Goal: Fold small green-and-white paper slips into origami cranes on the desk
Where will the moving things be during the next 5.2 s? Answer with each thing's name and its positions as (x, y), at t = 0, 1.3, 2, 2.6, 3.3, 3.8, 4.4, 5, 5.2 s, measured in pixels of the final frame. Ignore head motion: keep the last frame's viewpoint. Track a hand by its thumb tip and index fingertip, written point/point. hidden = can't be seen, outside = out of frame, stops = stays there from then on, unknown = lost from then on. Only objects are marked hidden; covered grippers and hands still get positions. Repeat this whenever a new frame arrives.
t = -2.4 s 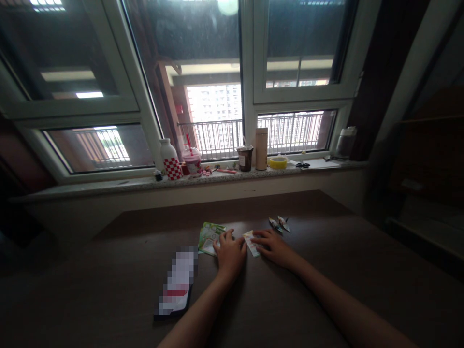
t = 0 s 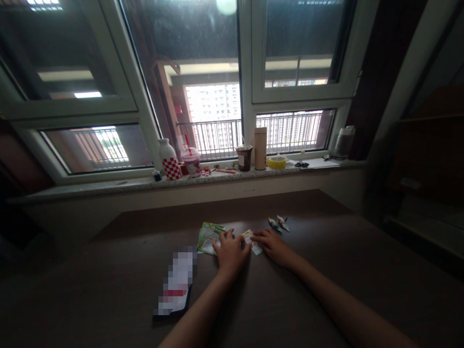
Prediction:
right hand: (258, 243)/(249, 238) (260, 239)/(256, 240) (259, 240)/(257, 240) (264, 244)/(257, 242) (266, 250)/(258, 244) (262, 247)/(260, 247) (261, 249)/(254, 239) stops

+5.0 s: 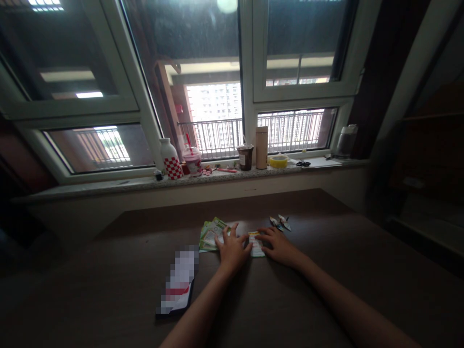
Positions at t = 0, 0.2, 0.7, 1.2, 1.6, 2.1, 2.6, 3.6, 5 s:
right hand: (262, 248)/(254, 238) (262, 248)/(254, 237) (262, 247)/(253, 236) (261, 237)/(257, 237) (260, 233)/(258, 235) (259, 238)/(257, 236) (261, 247)/(258, 236) (262, 236)/(257, 234) (261, 243)/(256, 236)

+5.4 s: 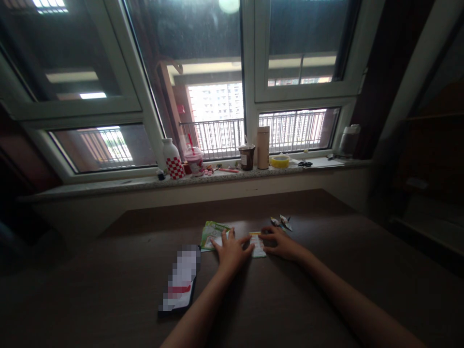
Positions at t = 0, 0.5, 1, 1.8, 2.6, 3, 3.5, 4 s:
left hand: (254, 245)/(249, 236) (255, 246)/(249, 236) (260, 253)/(250, 236) stops
right hand: (263, 250)/(258, 237) (266, 256)/(258, 237) (262, 247)/(259, 240) (265, 242)/(263, 240) (263, 235)/(258, 235) (263, 236)/(258, 232) (261, 236)/(259, 236) (262, 244)/(258, 235)

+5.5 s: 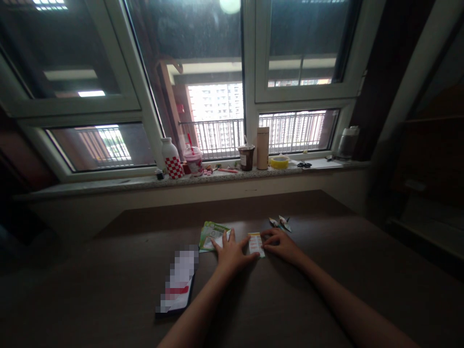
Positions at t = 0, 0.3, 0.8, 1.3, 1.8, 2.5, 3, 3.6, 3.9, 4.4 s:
right hand: (264, 246)/(263, 247) (263, 244)/(260, 245) (262, 238)/(258, 237) (263, 237)/(257, 232) (260, 238)/(258, 235) (261, 243)/(258, 235) (263, 254)/(258, 235) (263, 251)/(259, 235) (264, 245)/(262, 246) (263, 240)/(259, 240)

